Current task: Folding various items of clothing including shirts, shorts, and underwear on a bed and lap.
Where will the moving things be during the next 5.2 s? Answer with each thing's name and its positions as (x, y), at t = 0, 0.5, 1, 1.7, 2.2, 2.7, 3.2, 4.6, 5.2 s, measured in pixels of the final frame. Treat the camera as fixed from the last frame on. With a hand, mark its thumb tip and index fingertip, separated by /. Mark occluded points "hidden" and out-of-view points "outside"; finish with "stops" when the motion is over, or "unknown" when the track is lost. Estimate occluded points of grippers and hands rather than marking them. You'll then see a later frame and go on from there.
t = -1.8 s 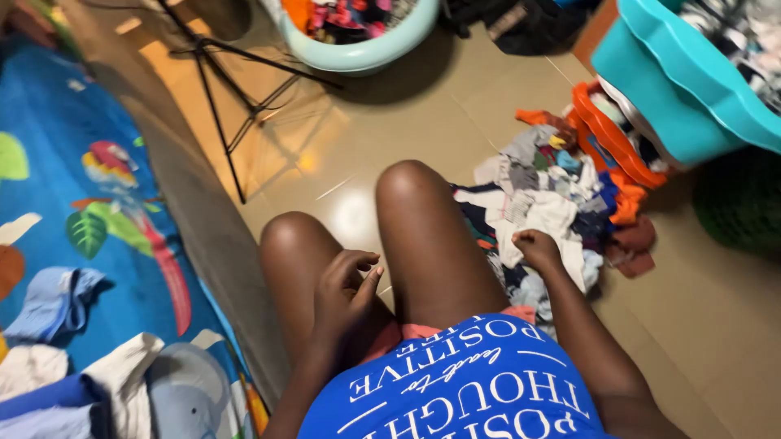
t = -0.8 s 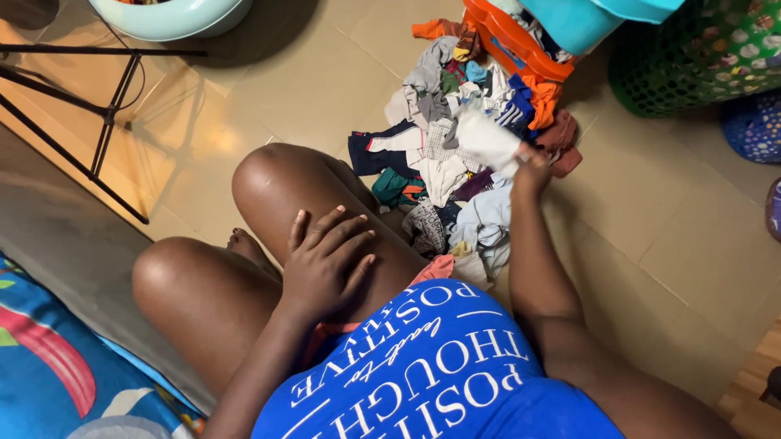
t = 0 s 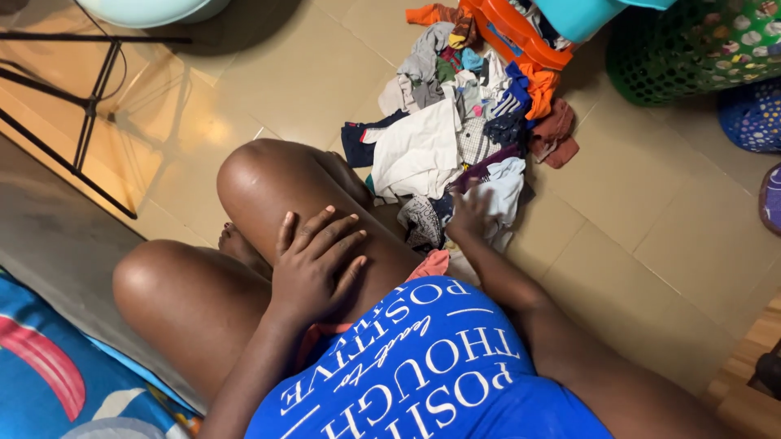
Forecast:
light blue collared baby onesie: (500, 195) (485, 198) (340, 361) outside outside hidden hidden hidden outside
left hand: (360, 257)/(360, 233) (363, 249)/(363, 225) (361, 277)/(361, 239) (283, 275)/(284, 248) (231, 338)/(229, 333) (363, 378)/(341, 314) (234, 300)/(240, 285) (339, 372)/(335, 356) (373, 354)/(358, 330)
right hand: (452, 229)/(450, 189) (508, 183)/(501, 173) (462, 250)/(450, 242) (360, 220)/(362, 211) (375, 175)/(386, 172) (355, 294)/(319, 270) (353, 243)/(282, 235) (410, 336)/(377, 323) (371, 309)/(372, 296)

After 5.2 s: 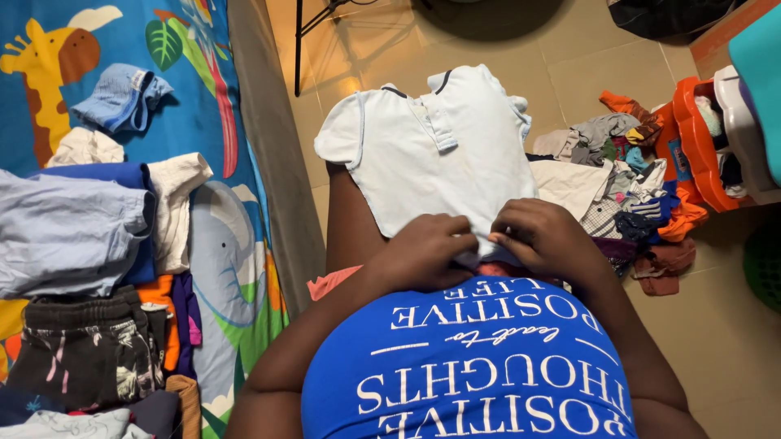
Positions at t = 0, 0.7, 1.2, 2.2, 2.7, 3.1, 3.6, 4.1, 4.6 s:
light blue collared baby onesie: (433, 159) (438, 151) (439, 151) (446, 225) (428, 197) (430, 201) (449, 211) (495, 199) (508, 201)
left hand: (472, 271)/(474, 247) (476, 238)/(479, 225) (426, 200)/(427, 189) (403, 211)/(433, 213) (390, 187)/(401, 162) (415, 219)/(423, 179) (423, 245)/(434, 208) (418, 239)/(435, 209) (426, 259)/(439, 241)
right hand: (494, 241)/(500, 233) (500, 249)/(497, 229) (498, 195)/(476, 163) (461, 187)/(472, 141) (465, 266)/(458, 252) (453, 217)/(462, 197) (531, 202)/(523, 208) (614, 159)/(588, 162) (621, 163)/(580, 152)

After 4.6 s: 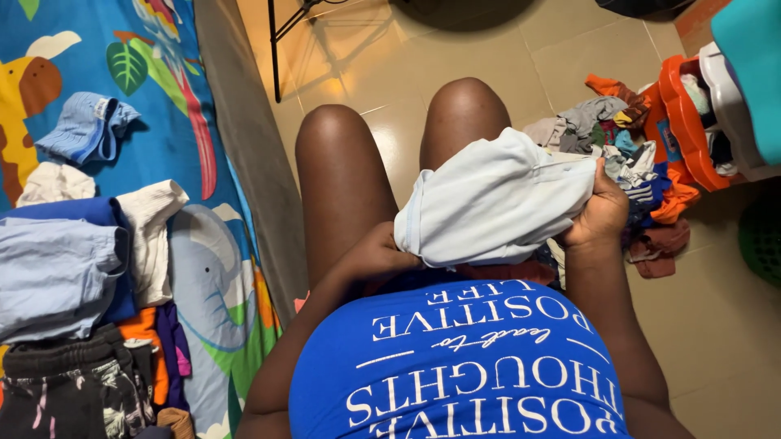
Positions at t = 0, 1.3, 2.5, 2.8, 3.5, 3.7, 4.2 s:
light blue collared baby onesie: (494, 201) (465, 224) outside outside outside stops
left hand: (416, 263)/(429, 244) (417, 243)/(422, 219) (425, 249)/(430, 226) (425, 240)/(429, 220) (432, 249)/(432, 227) (434, 251)/(434, 230) (475, 261)/(492, 232)
right hand: (604, 156)/(564, 148) (495, 272)/(503, 192) outside (515, 163)/(530, 140) (508, 246)/(515, 231) (503, 247)/(510, 230) (503, 278)/(511, 264)

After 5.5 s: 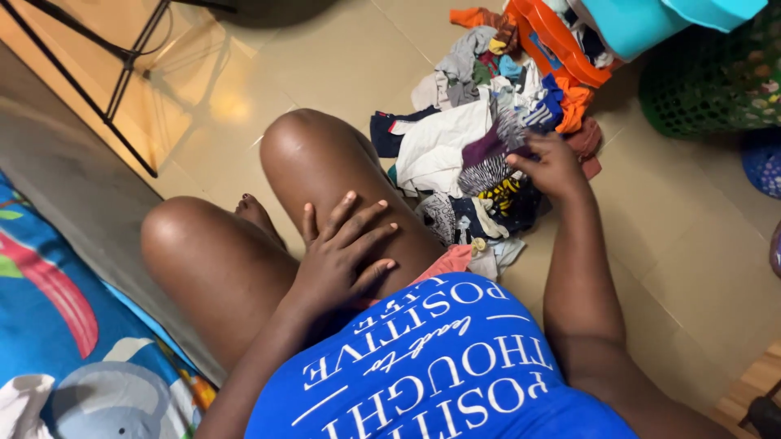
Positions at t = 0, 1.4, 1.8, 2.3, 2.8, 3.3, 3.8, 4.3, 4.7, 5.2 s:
purple and black-white patterned cloth: (494, 156) (375, 192) (370, 226) (307, 243) (274, 278) (23, 363) (274, 248) (273, 249) (264, 255) (260, 255)
left hand: (391, 262)/(391, 226) (367, 248)/(317, 214) (308, 240)/(298, 227) (222, 288)/(194, 271) (220, 297)/(200, 271) outside (240, 365)/(248, 361) (250, 381)/(248, 374) (259, 380)/(255, 340) (249, 383)/(261, 361)
right hand: (507, 166)/(521, 147) (440, 160)/(448, 149) (463, 145)/(460, 126) (428, 162)/(424, 148) (462, 218)/(448, 224) (398, 65)/(384, 65) (438, 176)/(440, 174) (433, 178)/(433, 179) (417, 202)/(414, 149) (430, 203)/(422, 197)

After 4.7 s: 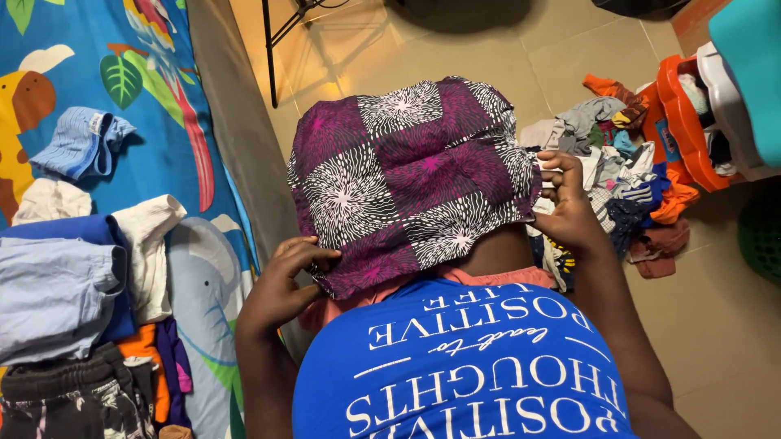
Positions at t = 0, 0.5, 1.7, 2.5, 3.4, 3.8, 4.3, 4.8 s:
purple and black-white patterned cloth: (409, 180) (405, 179) (408, 178) (418, 195) (416, 176) (418, 183) (372, 238) (348, 426)
left hand: (318, 291)/(335, 255) (308, 290)/(330, 275) (305, 283)/(322, 271) (294, 207)/(301, 196) (309, 187)/(308, 186) (342, 195)/(342, 163) (450, 290)/(411, 183) (385, 378)/(375, 319)
right hand: (522, 211)/(548, 163) (535, 216)/(535, 207) (562, 232)/(562, 231) (554, 190)/(554, 181) (531, 137)/(528, 140) (535, 152)/(521, 147) (434, 219)/(426, 196) (441, 206)/(420, 181)

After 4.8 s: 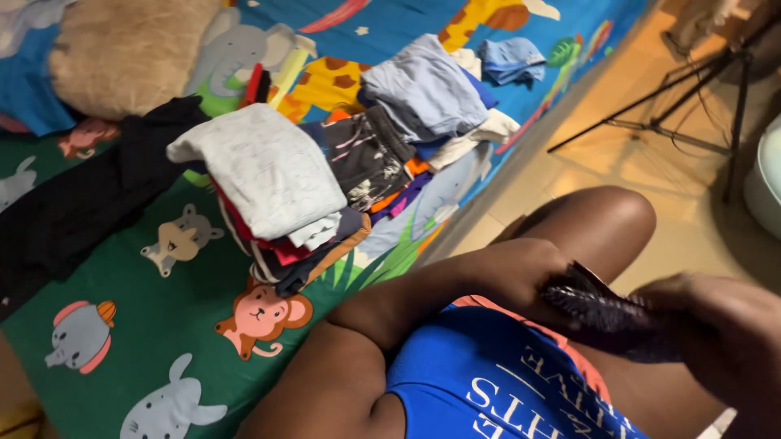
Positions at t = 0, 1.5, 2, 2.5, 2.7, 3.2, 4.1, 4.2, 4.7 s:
purple and black-white patterned cloth: (604, 315) (446, 81) (471, 92) stops
left hand: (565, 334)/(600, 297) (482, 119)/(465, 85) (632, 286)/(672, 278) (647, 320)/(656, 323) (637, 313)/(661, 311) (652, 311)/(704, 306) (657, 287)/(702, 288) (659, 288)/(703, 288) (670, 294)/(717, 292)
right hand: (724, 289)/(730, 260) (600, 257)/(611, 249) unknown

